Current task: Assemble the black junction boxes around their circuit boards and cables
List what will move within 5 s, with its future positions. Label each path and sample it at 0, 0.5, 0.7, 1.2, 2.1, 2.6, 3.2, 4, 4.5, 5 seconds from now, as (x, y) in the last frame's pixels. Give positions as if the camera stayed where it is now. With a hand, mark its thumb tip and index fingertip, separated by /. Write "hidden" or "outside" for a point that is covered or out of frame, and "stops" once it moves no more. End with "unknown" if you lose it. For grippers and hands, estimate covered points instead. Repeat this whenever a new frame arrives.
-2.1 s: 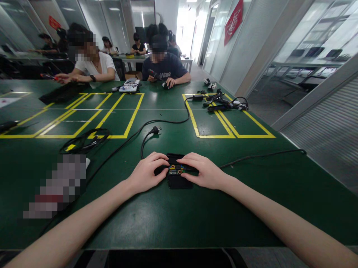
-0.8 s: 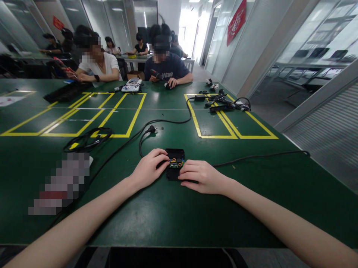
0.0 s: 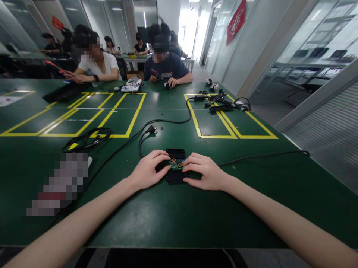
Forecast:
green circuit board with black cables: (176, 164) (177, 164) (177, 163) (177, 164) (178, 172) (177, 166) stops
left hand: (168, 166)/(171, 161) (169, 168)/(172, 161) (170, 167)/(172, 161) (169, 166)/(172, 162) (162, 172)/(164, 173) (164, 167)/(166, 168) (165, 167)/(168, 167) (172, 177)/(173, 160) (169, 174)/(174, 150) (170, 175)/(174, 153)
right hand: (184, 178)/(184, 175) (187, 162)/(182, 160) (187, 162)/(183, 161) (184, 171)/(182, 162) (192, 170)/(192, 173) (191, 166)/(188, 165) (190, 168)/(190, 168) (188, 160)/(182, 160) (188, 160)/(186, 153) (189, 159)/(185, 155)

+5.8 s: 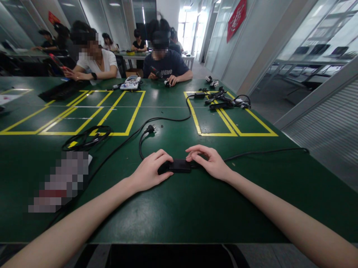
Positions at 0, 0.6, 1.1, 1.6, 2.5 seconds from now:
left hand: (170, 172)/(173, 164) (175, 171)/(176, 161) (178, 175)/(177, 162) stops
right hand: (190, 155)/(185, 153) (182, 172)/(179, 161) (184, 173)/(178, 163) (182, 175)/(178, 162) (180, 180)/(169, 167)

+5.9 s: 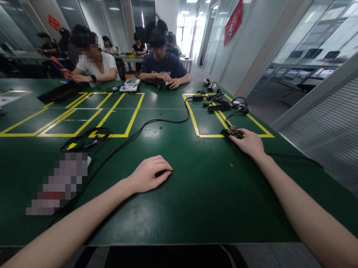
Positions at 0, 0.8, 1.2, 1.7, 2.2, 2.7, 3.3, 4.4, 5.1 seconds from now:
green circuit board with black cables: hidden (178, 174) (178, 169) (177, 166) (177, 158) (177, 157) (176, 157) (179, 166) (178, 164)
black junction box base: hidden (182, 189) (181, 184) (180, 180) (179, 169) (178, 169) (177, 168) (179, 172) (178, 168)
black junction box lid: hidden (177, 167) (178, 157) (176, 155) (178, 149) stops
left hand: (170, 172)/(173, 174) (175, 184)/(178, 166) (174, 179)/(177, 154) (167, 167)/(172, 162) (165, 163)/(171, 157) (162, 159)/(168, 157) (160, 157)/(166, 155) (165, 166)/(168, 166) (164, 165)/(168, 164)

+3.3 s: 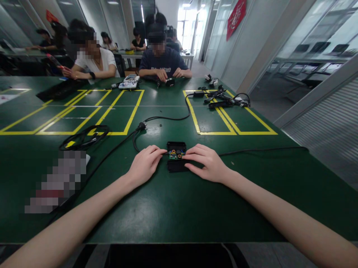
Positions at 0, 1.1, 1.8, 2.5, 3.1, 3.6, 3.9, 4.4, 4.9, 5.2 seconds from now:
green circuit board with black cables: (176, 155) (179, 164) stops
left hand: (159, 155)/(166, 153) (164, 164)/(168, 164) (164, 163)/(168, 162) (165, 163)/(169, 162) (165, 160)/(170, 159) (166, 161)/(170, 160) (165, 161)/(170, 159) (170, 169)/(171, 152) (169, 167)/(172, 155) (169, 167)/(172, 155)
right hand: (185, 164)/(182, 161) (192, 163)/(188, 163) (190, 162)/(187, 160) (187, 167)/(190, 163) (190, 161)/(186, 162) (190, 161)/(188, 166) (191, 156)/(185, 155) (187, 155)/(180, 154) (187, 154)/(181, 149) (187, 154)/(181, 145)

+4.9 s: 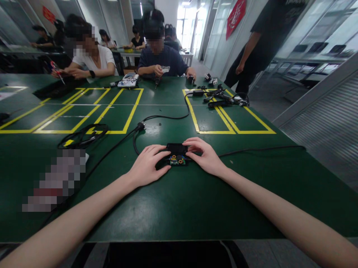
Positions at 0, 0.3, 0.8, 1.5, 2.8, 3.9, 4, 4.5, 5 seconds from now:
black junction box lid: (177, 149) (177, 148) (177, 149) (177, 150) (178, 154) (177, 157) (177, 158) (178, 158) (179, 161)
left hand: (168, 165)/(171, 153) (168, 166)/(172, 154) (168, 165)/(171, 156) (168, 165)/(172, 158) (168, 165)/(168, 162) (169, 167)/(173, 157) (169, 168)/(172, 158) (170, 166)/(171, 159) (172, 168)/(171, 163)
right hand: (187, 153)/(180, 147) (187, 153)/(181, 144) (187, 153)/(182, 146) (188, 149)/(185, 147) (188, 156)/(183, 154) (187, 164)/(183, 164) (187, 165)/(183, 164) (185, 166)/(175, 156) (182, 167)/(175, 160)

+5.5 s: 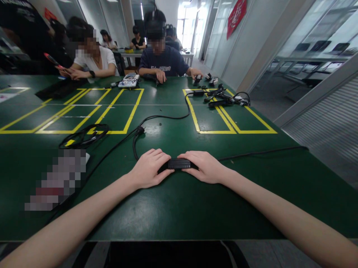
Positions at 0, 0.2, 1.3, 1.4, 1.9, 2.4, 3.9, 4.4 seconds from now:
black junction box base: (179, 167) (179, 168) (175, 169) (174, 168) (175, 170) (207, 131) hidden hidden
black junction box lid: (179, 162) (179, 163) (175, 163) (174, 163) (175, 162) (208, 126) hidden hidden
left hand: (174, 170)/(172, 163) (176, 171)/(176, 160) (176, 172)/(170, 163) (176, 171)/(171, 161) (176, 168)/(170, 168) (170, 168)/(176, 153) (170, 171)/(177, 167) (170, 171)/(176, 168)
right hand: (182, 169)/(177, 162) (180, 171)/(176, 162) (181, 170)/(175, 160) (181, 170)/(176, 160) (179, 177)/(167, 164) (210, 135)/(205, 119) (252, 125)/(262, 121) (249, 126)/(257, 120)

